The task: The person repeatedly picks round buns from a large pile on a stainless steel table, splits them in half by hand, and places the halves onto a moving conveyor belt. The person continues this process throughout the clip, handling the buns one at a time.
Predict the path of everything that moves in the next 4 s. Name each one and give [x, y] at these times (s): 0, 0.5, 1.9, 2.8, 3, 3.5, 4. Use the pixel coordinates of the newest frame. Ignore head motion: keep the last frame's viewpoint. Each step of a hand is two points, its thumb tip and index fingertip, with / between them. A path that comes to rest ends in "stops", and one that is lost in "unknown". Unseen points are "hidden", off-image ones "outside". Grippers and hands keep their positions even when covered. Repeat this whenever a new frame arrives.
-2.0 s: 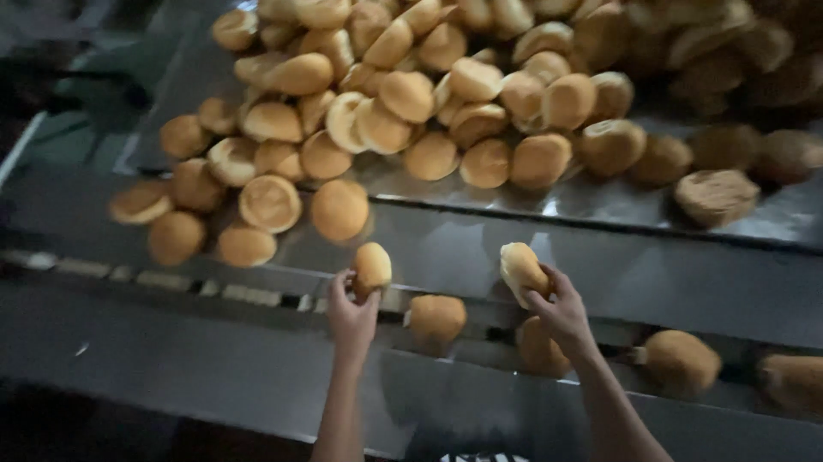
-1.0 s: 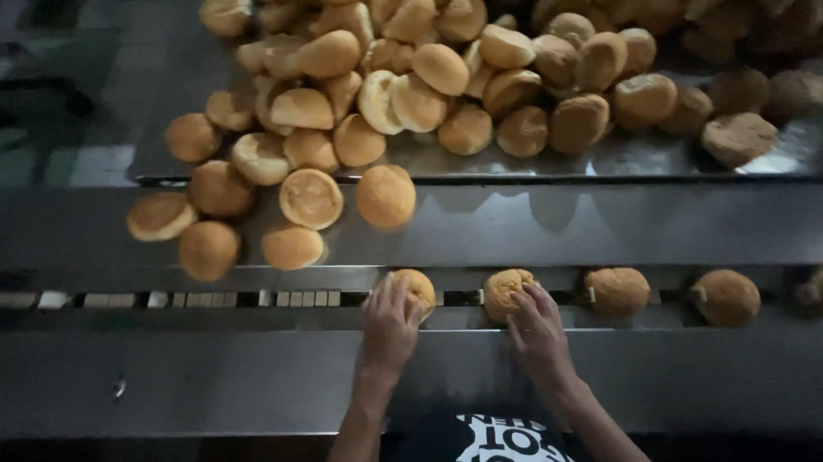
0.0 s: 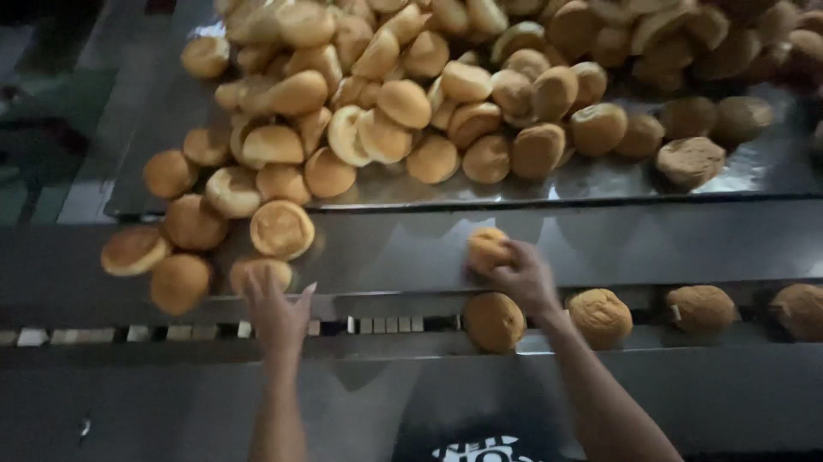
round bun: [489, 250] [485, 312] [769, 293] [769, 293] [769, 293] [769, 293] hidden
round bun: [261, 275] [390, 303] [680, 296] stops
round bun: [282, 230] [282, 230] [282, 230] [282, 230] [282, 230] [282, 230] [413, 301]
round bun: hidden hidden hidden [685, 240] [712, 265] [778, 294] [778, 294]
round bun: hidden hidden hidden [485, 224] [495, 242] [512, 304] [564, 307]
round bun: hidden hidden hidden [679, 205] [679, 205] [679, 205] [621, 241]
left hand: [311, 288]/[266, 264] [397, 322]/[394, 324] [436, 129]/[424, 103] [479, 257]/[468, 212] [486, 261]/[474, 231] [504, 331]/[499, 295] [436, 325]/[422, 283]
right hand: [493, 269]/[502, 243] [495, 347]/[484, 319] [515, 87]/[515, 80] [590, 265]/[601, 237] [563, 330]/[566, 302] [628, 260]/[642, 239] [617, 257]/[609, 247]

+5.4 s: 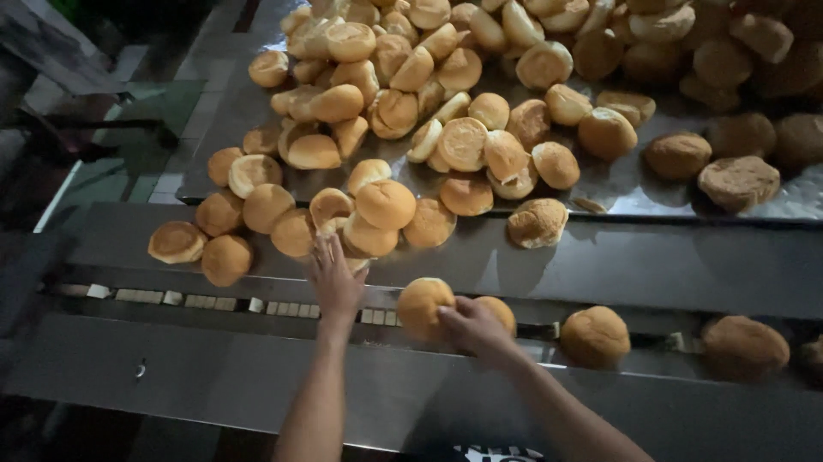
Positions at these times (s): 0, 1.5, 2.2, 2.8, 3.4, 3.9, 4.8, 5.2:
round bun: [426, 308] [537, 327] [537, 327] [537, 327] [537, 327] hidden hidden hidden
round bun: [538, 222] [538, 222] [538, 222] [538, 222] [519, 230] [437, 312] [515, 284] [515, 284]
round bun: [385, 204] [394, 298] [339, 310] [374, 301] [643, 243] stops
round bun: [341, 244] [443, 341] [682, 305] [682, 305] [682, 305] [682, 305] [682, 305] hidden
round bun: hidden hidden [453, 300] [470, 308] [552, 282] stops
round bun: [428, 222] [428, 222] [428, 222] [428, 222] [433, 217] [376, 247] [583, 312] [583, 312]
left hand: [367, 269]/[334, 235] [390, 301]/[389, 295] [327, 312]/[332, 309] [376, 310]/[356, 295] [441, 250]/[427, 212] [374, 272]/[357, 253] [410, 244]/[389, 206] [399, 253]/[382, 225]
right hand: [439, 310]/[439, 308] [459, 375]/[440, 336] [458, 349]/[455, 327] [507, 305]/[520, 305] [519, 255]/[525, 220] [445, 335]/[448, 299] [462, 217]/[474, 174] [472, 235]/[487, 207]

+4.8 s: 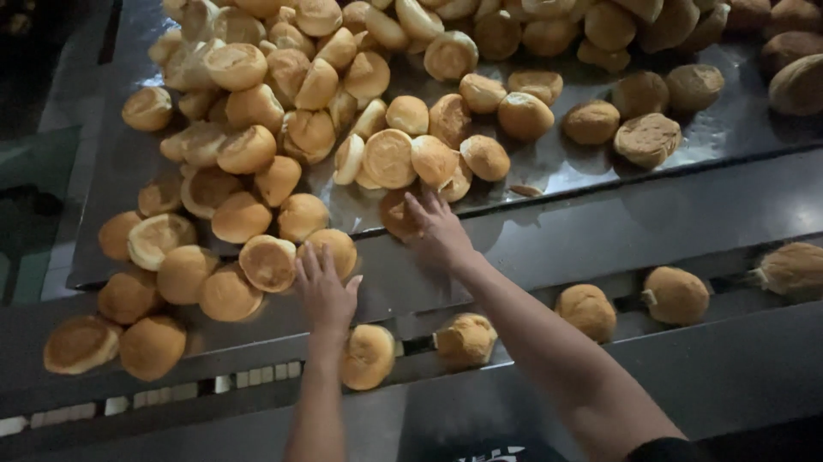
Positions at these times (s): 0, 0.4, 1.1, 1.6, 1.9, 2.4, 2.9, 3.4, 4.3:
round bun: [329, 253] [337, 273] [254, 375] [329, 397] [276, 416] [324, 377] [388, 361] stops
dark round bun: [401, 213] [417, 227] [373, 389] [448, 384] stops
round bun: [302, 217] [302, 217] [302, 217] [371, 335] [382, 336] [412, 348] [476, 337] stops
round bun: [267, 262] [267, 262] [267, 262] [267, 262] [267, 262] [267, 262] [284, 281] [319, 269] [324, 368]
round bun: [433, 160] [433, 160] [433, 160] [433, 160] [433, 160] [433, 160] [431, 163] [397, 233] [419, 350]
left hand: [359, 280]/[325, 246] [350, 292]/[323, 267] [282, 355]/[249, 348] [351, 375]/[325, 355] [299, 398]/[270, 372] [347, 383]/[315, 347] [323, 301]/[276, 277] [315, 286]/[315, 285] [305, 370]/[293, 354]
right hand: [405, 240]/[406, 193] [421, 252]/[428, 219] [403, 387]/[391, 345] [384, 375]/[351, 340] [387, 367]/[364, 332] [407, 365]/[385, 341] [431, 196]/[447, 152] [401, 247]/[398, 202] [454, 366]/[408, 346]

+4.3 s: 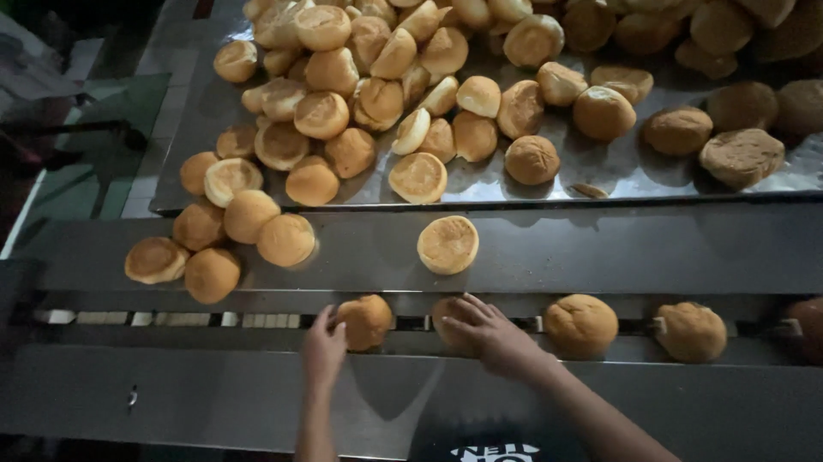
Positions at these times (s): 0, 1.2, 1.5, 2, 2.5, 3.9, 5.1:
round bun: [364, 321] [515, 323] [515, 323] [515, 323] [515, 323] [515, 323] hidden
round bun: [457, 323] [614, 332] [614, 332] [614, 332] [614, 332] hidden hidden
round bun: [447, 244] [436, 319] [422, 325] [469, 329] stops
round bun: [418, 177] [350, 269] [323, 330] [373, 325] [418, 326] stops
round bun: [285, 240] [285, 240] [285, 240] [285, 240] [300, 237] [480, 330] [620, 319]
round bun: [251, 216] [251, 216] [251, 216] [251, 216] [251, 216] [386, 303] [518, 315]
left hand: [341, 324]/[331, 307] [330, 275]/[324, 267] [303, 332]/[302, 324] [379, 322]/[374, 308] [316, 249]/[288, 229] [407, 322]/[395, 305] [486, 228]/[479, 207]
right hand: [483, 350]/[442, 321] [445, 324]/[442, 302] [433, 330]/[445, 305] [501, 344]/[496, 323] [639, 295]/[650, 271] [501, 356]/[471, 314] [688, 264]/[681, 259]

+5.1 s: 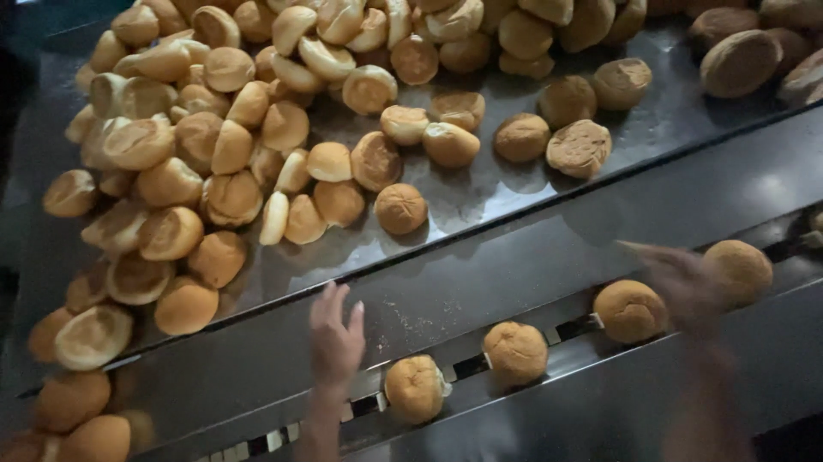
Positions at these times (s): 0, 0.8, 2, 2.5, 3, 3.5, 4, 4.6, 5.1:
round bun: hidden hidden [542, 309] [692, 269] [781, 249] [781, 249] [781, 249] hidden hidden
round bun: hidden hidden [478, 371] [625, 289] [709, 267] [709, 267] [709, 267] [818, 235] hidden
round bun: hidden hidden [413, 377] [413, 377] [413, 377] [622, 329] [747, 319] outside outside
round bun: hidden hidden [367, 365] [367, 365] [367, 365] [540, 309] [575, 325] [516, 369] [648, 337]
left hand: [359, 307]/[346, 287] [272, 111]/[236, 91] [486, 408]/[468, 363] [423, 456]/[413, 425] [423, 450]/[407, 424] [560, 360]/[541, 315] [565, 352]/[555, 318] [533, 397]/[507, 372] [530, 314]/[508, 284]
right hand: [555, 279]/[551, 272] [518, 76]/[529, 43] [560, 312]/[551, 288] [663, 315]/[676, 304] [666, 326]/[662, 321] [610, 365]/[617, 304] [669, 336]/[661, 278] outside [564, 266]/[559, 228]

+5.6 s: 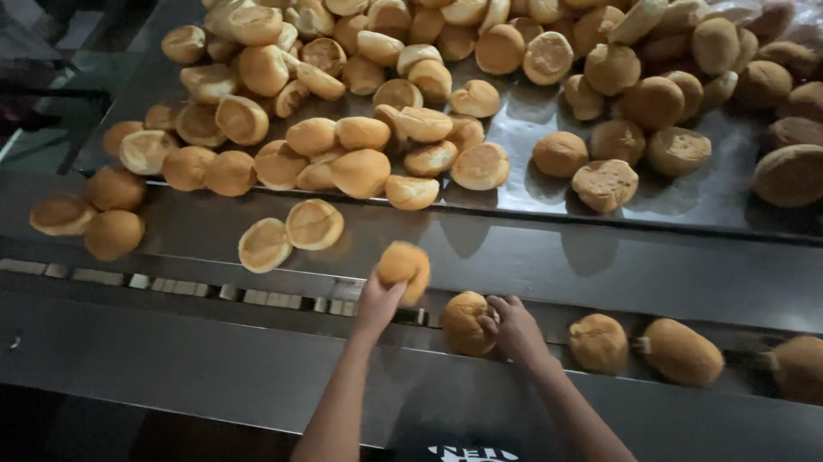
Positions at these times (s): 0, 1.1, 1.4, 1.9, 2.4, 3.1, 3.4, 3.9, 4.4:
round bun: [468, 323] [330, 328] [330, 328] [330, 328] hidden hidden hidden hidden hidden
round bun: [403, 271] [243, 319] [340, 317] [340, 317] [340, 317] hidden hidden hidden hidden
round bun: [314, 225] [314, 225] [372, 258] [376, 283] [364, 310] [415, 265] stops
round bun: [265, 245] [244, 241] [307, 264] [263, 293] [274, 293] [313, 244] stops
round bun: [480, 166] [480, 166] [480, 166] [480, 166] [480, 166] [479, 164] [470, 186] [360, 311] hidden
round bun: [360, 172] [360, 172] [360, 172] [360, 172] [360, 172] [369, 166] [319, 216] [264, 253] [388, 305]
left hand: [407, 283]/[389, 264] [296, 261]/[276, 230] [342, 277]/[346, 263] [270, 289]/[272, 279] [314, 313]/[308, 296] [366, 180]/[354, 157] [316, 227]/[314, 224] [256, 264]/[253, 250] [376, 353]/[365, 295]
right hand: [478, 318]/[486, 297] [358, 322]/[360, 299] [378, 295]/[361, 258] [384, 283]/[386, 265] [403, 312]/[407, 298] [485, 196]/[485, 154] [461, 199]/[479, 180] [369, 304]/[374, 299] [387, 295]/[382, 285]

